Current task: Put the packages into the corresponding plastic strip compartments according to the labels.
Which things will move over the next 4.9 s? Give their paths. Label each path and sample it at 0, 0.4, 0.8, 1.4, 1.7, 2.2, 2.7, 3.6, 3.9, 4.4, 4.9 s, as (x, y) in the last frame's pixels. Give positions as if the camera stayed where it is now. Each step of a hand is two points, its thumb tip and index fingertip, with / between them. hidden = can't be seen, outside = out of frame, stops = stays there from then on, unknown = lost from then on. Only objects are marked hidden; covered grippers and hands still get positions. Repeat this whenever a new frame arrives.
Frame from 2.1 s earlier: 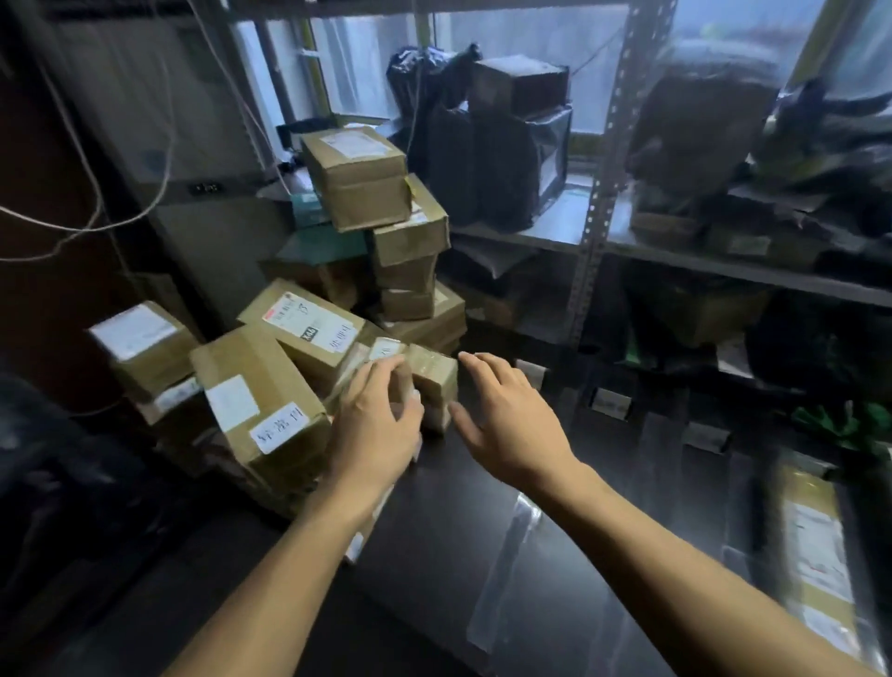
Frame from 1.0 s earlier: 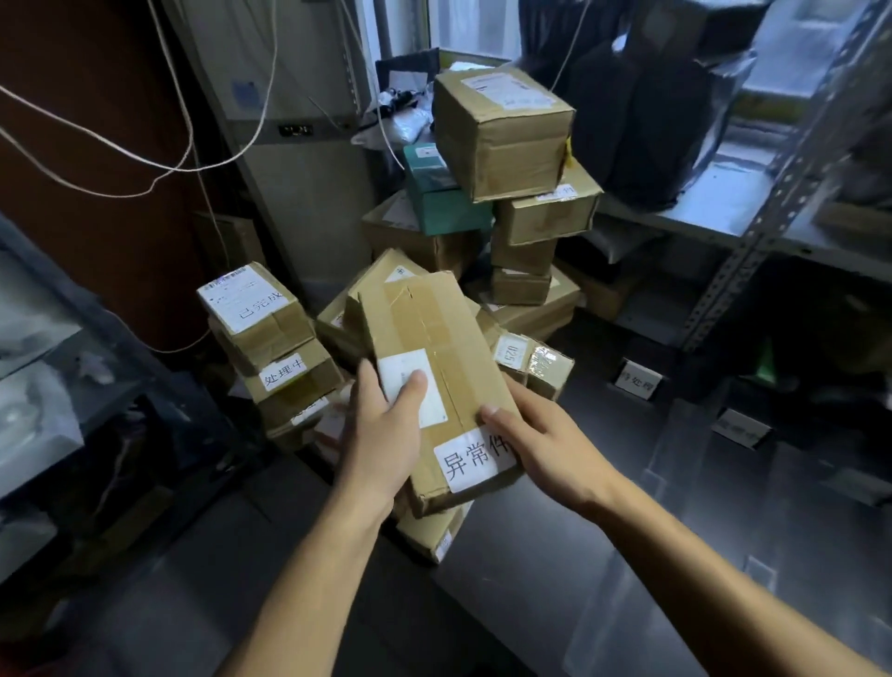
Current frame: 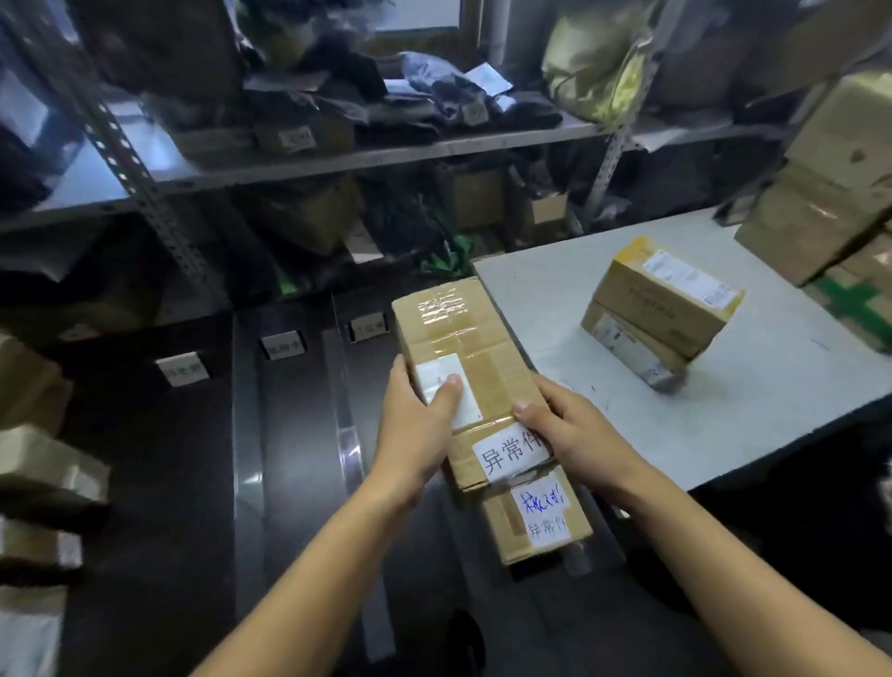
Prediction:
flat brown box with blank white sticker: (467, 380) (533, 453) (534, 461) (524, 443) stops
long narrow brown box: (39, 547) (39, 547) (39, 547) (39, 547) (39, 547) (39, 547) outside (47, 371) (242, 294) (444, 262) (474, 319)
left hand: (451, 376)/(440, 353) (523, 451)/(510, 424) (520, 455)/(490, 425) (430, 359)/(384, 321) (200, 398)/(137, 360) outside outside (48, 381)/(0, 339) (206, 272)/(201, 244) (432, 246)/(421, 240) (432, 291)/(440, 294)
right hand: (514, 405)/(494, 385) (570, 472)/(555, 443) (557, 462)/(555, 434) (451, 357)/(459, 313) (191, 397)/(202, 332) outside outside outside (231, 293)/(250, 264) (438, 294)/(449, 277) (464, 341)/(486, 324)

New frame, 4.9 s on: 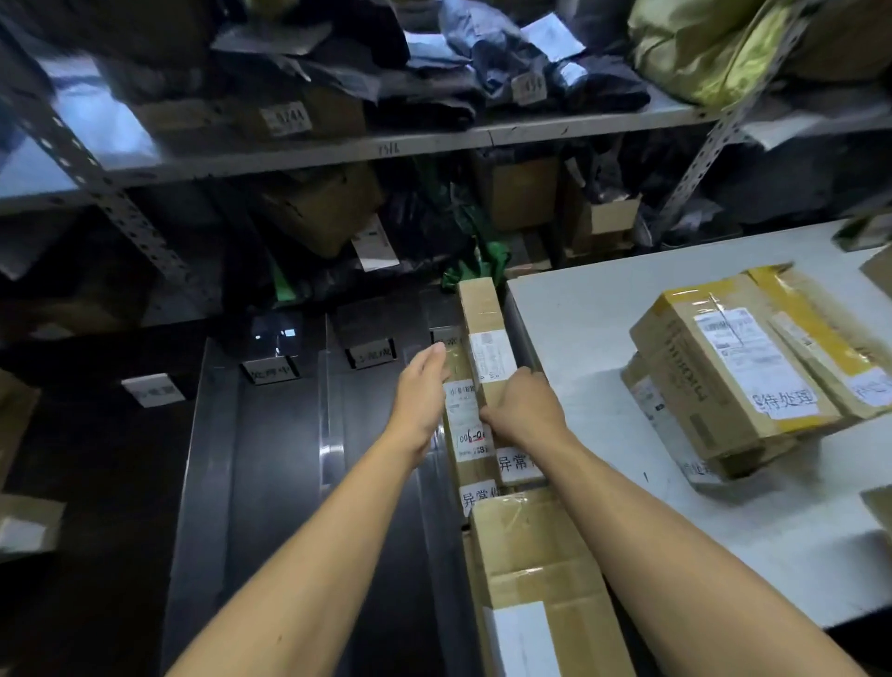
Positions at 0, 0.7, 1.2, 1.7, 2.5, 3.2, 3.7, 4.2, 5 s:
long narrow brown box: (496, 377) (506, 385) (508, 388) (508, 391) (525, 469) stops
orange and white box: outside outside outside outside outside outside outside outside (60, 566)
left hand: (441, 346)/(453, 346) (475, 361)/(478, 361) (471, 360)/(478, 363) (468, 361)/(473, 363) (427, 358)/(432, 339) outside outside outside outside
right hand: (480, 410)/(511, 385) (509, 419)/(524, 400) (515, 425)/(516, 414) (512, 431)/(507, 429) (435, 360)/(442, 337) outside outside outside outside/(35, 645)

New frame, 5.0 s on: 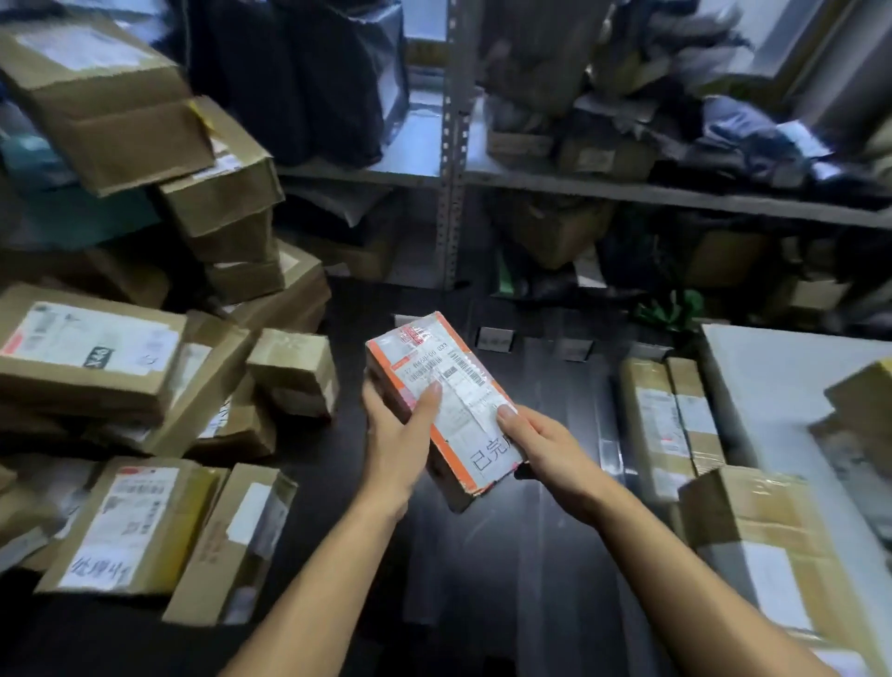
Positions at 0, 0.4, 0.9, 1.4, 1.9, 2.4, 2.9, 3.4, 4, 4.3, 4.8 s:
orange and white box: (443, 405) (656, 366) (737, 361) (699, 389) stops
worn taped brown box: (294, 370) (294, 370) (294, 370) (294, 370) (294, 370) (294, 370) (294, 370) (310, 362) (344, 348) (389, 339) (487, 377)
left hand: (436, 386)/(380, 361) (660, 357)/(620, 321) (736, 355)/(729, 344) (705, 382)/(696, 365) (707, 386)/(703, 364) (688, 344)/(680, 321) (368, 334)/(364, 309) (265, 378)/(263, 359) (253, 372)/(250, 354) (296, 372)/(296, 361) (431, 402)/(430, 386)
right hand: (497, 408)/(481, 432) (728, 379)/(690, 398) (782, 369)/(755, 390) (735, 395)/(715, 408) (727, 409)/(723, 410) (698, 356)/(697, 338) (382, 354)/(386, 332) (291, 375)/(303, 326) (333, 301)/(347, 287) (393, 281)/(418, 263) (481, 408)/(489, 372)

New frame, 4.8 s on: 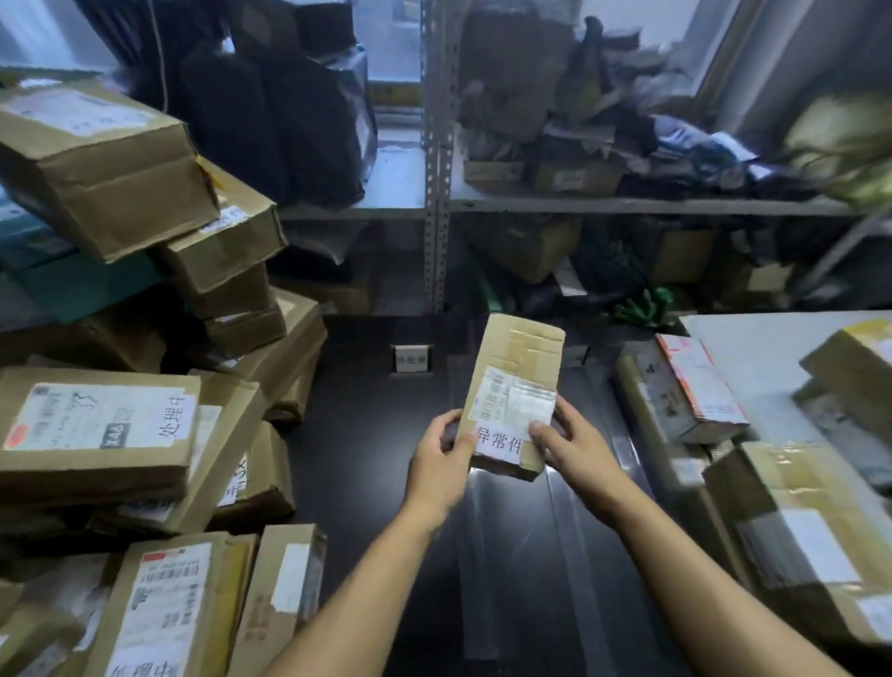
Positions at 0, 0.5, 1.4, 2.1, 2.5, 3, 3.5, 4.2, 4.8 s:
orange and white box: (690, 388) (690, 388) (690, 388) (690, 388) (690, 388) (690, 388) (690, 388) (693, 385) (698, 311)
worn taped brown box: (513, 395) (583, 409) (570, 434) (611, 416) (742, 396) (809, 524) (801, 533) stops
left hand: (475, 428)/(471, 411) (578, 430)/(576, 417) (598, 474)/(585, 450) (661, 453)/(637, 422) (825, 456)/(768, 402) outside/(832, 510) (815, 434)/(769, 430) (699, 383)/(681, 373) (699, 315)/(707, 304)
right hand: (528, 425)/(526, 389) (633, 426)/(628, 395) (662, 488)/(669, 429) (696, 467)/(697, 404) (886, 441)/(838, 398) outside outside (731, 386)/(715, 392) (728, 320)/(728, 319)

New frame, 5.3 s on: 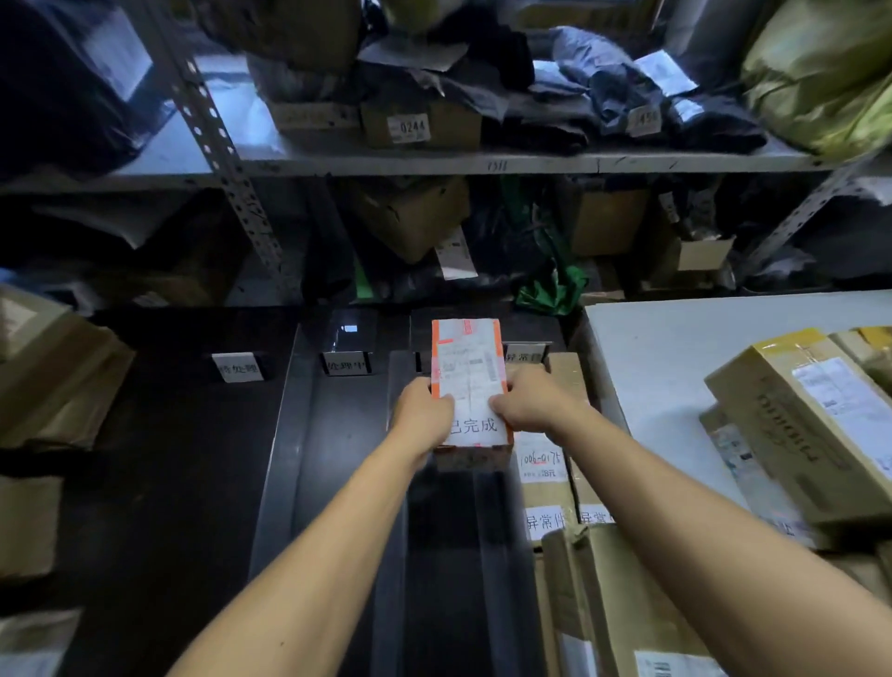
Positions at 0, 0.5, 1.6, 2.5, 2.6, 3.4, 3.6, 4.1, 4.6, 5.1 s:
orange and white box: (468, 388) (464, 423) (452, 426) stops
large deep brown box with shipping label: hidden hidden hidden outside outside outside outside (91, 429) (471, 331) (580, 377)
left hand: (446, 399)/(456, 391) (439, 431)/(443, 419) (423, 376)/(433, 360) outside outside outside outside outside (416, 423)/(408, 364) (560, 410)/(550, 382)
right hand: (498, 401)/(494, 406) (498, 440)/(488, 445) (432, 358)/(433, 351) outside outside outside outside (134, 507)/(150, 486) (553, 381)/(557, 375) (641, 411)/(650, 434)

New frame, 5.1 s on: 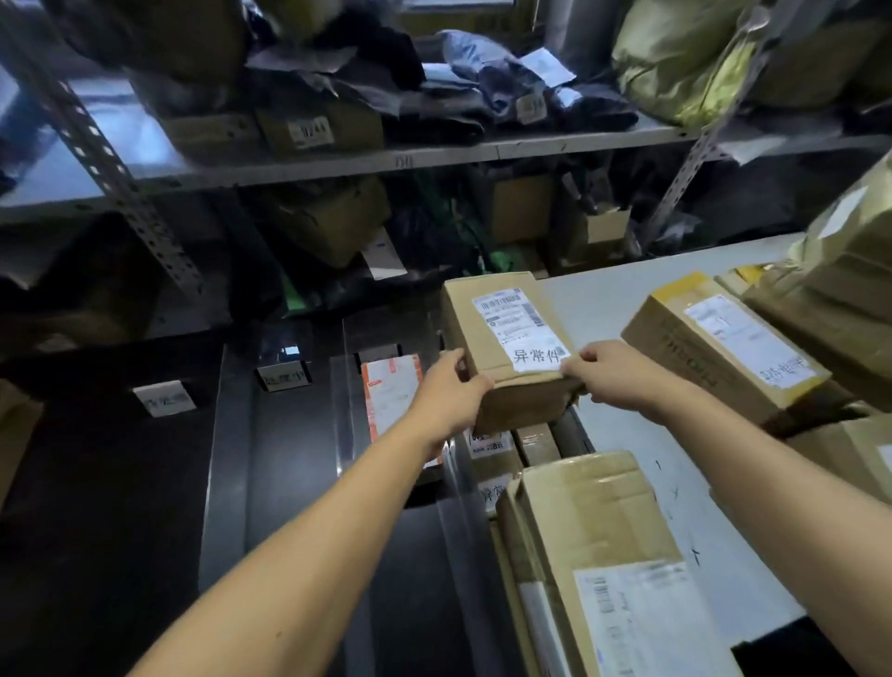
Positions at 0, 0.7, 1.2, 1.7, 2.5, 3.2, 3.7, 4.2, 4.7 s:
large deep brown box with shipping label: (509, 346) (502, 383) (491, 399) stops
medium brown box with red-marked shipping label: outside outside outside outside outside outside outside (196, 283) (492, 304)
left hand: (490, 375)/(479, 353) (486, 408)/(478, 393) (422, 414)/(426, 392) outside outside outside outside (22, 387)/(27, 315) (473, 362)/(452, 322)
right hand: (561, 363)/(573, 384) (554, 393)/(564, 403) (422, 419)/(432, 390) outside outside outside outside (212, 320)/(244, 305) (561, 336)/(571, 338)

